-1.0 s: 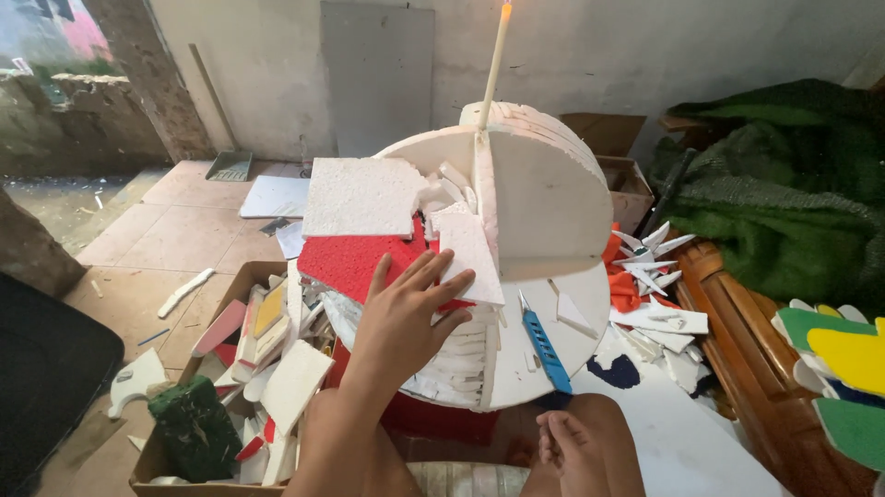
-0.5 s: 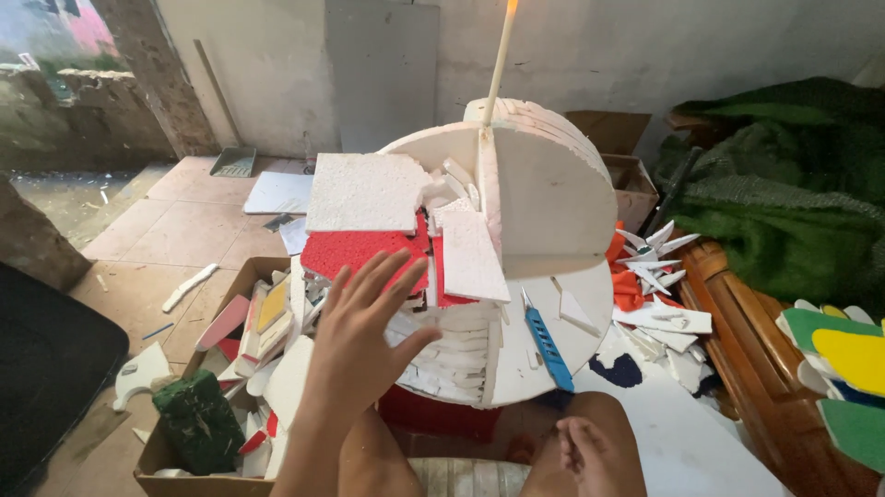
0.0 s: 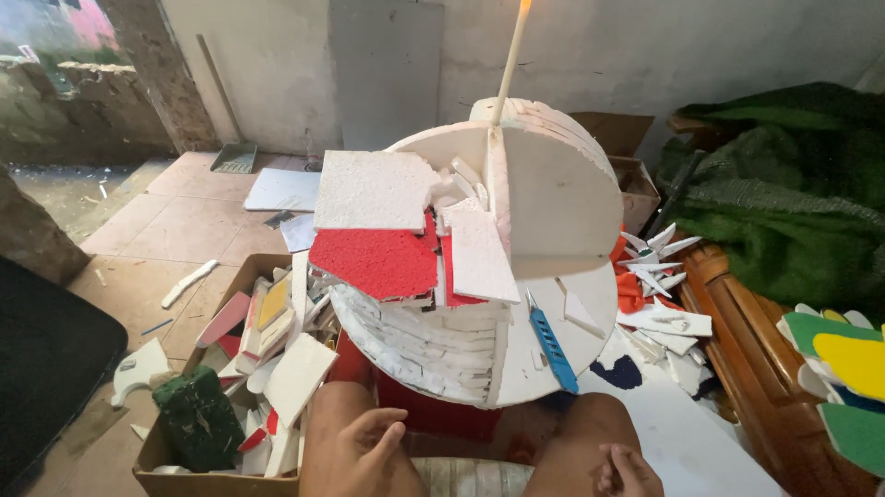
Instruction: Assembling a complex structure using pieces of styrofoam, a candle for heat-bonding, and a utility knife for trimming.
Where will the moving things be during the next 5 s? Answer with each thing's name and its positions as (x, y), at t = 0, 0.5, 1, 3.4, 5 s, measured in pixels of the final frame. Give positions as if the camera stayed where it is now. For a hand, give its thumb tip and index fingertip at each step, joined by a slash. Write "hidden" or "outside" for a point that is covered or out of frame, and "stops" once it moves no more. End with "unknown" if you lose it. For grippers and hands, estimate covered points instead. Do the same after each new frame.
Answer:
squarish white styrofoam sheet: (299, 378) (299, 378) (299, 378) (226, 373) hidden
left hand: (400, 429)/(406, 418) (390, 433)/(407, 430) (382, 445)/(402, 444) (188, 416)/(192, 416) unknown
right hand: (618, 448)/(604, 450) (604, 391)/(601, 377) (524, 311)/(533, 283) (382, 489)/(381, 482) (464, 493)/(453, 459)

